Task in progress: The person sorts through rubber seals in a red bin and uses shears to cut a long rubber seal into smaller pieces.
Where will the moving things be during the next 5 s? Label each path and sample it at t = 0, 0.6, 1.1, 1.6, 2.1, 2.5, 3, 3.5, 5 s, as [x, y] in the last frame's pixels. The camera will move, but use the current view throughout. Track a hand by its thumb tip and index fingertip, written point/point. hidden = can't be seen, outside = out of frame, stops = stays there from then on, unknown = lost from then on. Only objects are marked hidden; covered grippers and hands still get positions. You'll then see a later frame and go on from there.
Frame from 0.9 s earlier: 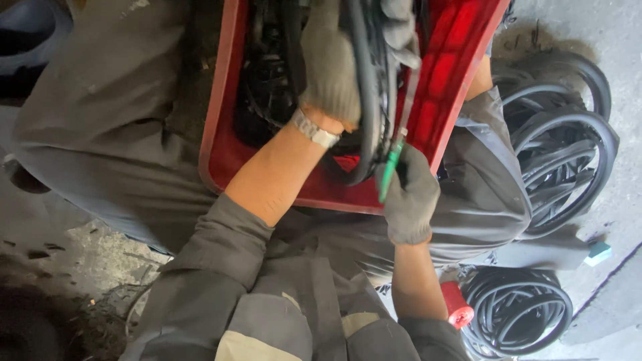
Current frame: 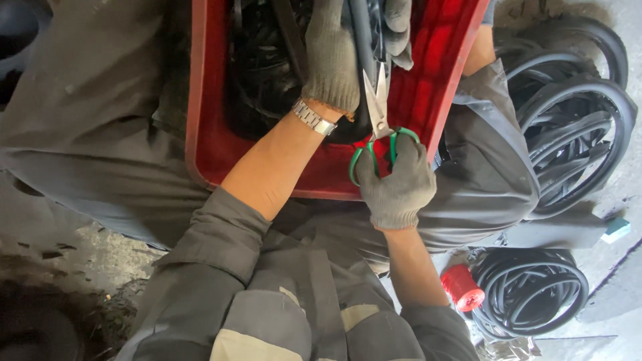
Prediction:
green-handled shears: [381, 127] [383, 122] [383, 126] [385, 122] [381, 128] [385, 122] [420, 138] [388, 139] [387, 135]
left hand: [344, 2]/[369, 5] [354, 24]/[363, 35] [342, 1]/[372, 13] [342, 14]/[365, 25] [339, 1]/[366, 15] [335, 8]/[358, 23] outside/[365, 11] [348, 2]/[380, 16] [348, 25]/[365, 36]
right hand: [366, 149]/[390, 140] [370, 145]/[395, 134] [369, 146]/[390, 143] [373, 142]/[394, 137] [369, 148]/[392, 145] [375, 142]/[395, 137] [409, 163]/[404, 151] [380, 164]/[396, 154] [373, 157]/[399, 142]

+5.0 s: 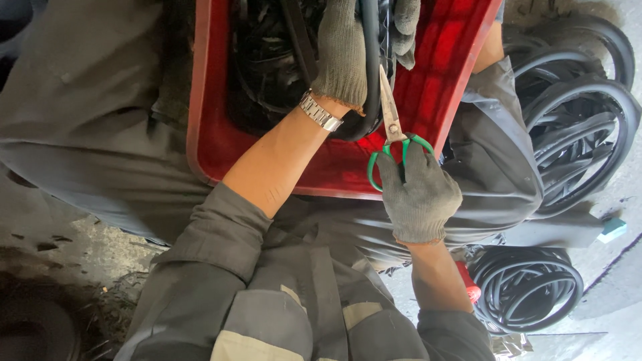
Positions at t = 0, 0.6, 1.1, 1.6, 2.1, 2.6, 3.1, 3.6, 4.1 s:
green-handled shears: [394, 131] [398, 135] [397, 128] [396, 126] [396, 123] [395, 119] [395, 115] [403, 124] [392, 109]
left hand: [354, 17]/[371, 29] [363, 11]/[384, 21] [362, 10]/[383, 18] [368, 13]/[389, 18] [365, 8]/[390, 22] outside/[397, 21] outside/[390, 35] outside/[396, 18] outside/[400, 19]
right hand: [378, 154]/[406, 139] [387, 156]/[410, 139] [387, 153]/[409, 138] [386, 150]/[410, 134] [385, 147]/[409, 132] [383, 142]/[407, 132] [384, 137]/[407, 129] [396, 147]/[410, 143] [377, 131]/[404, 115]

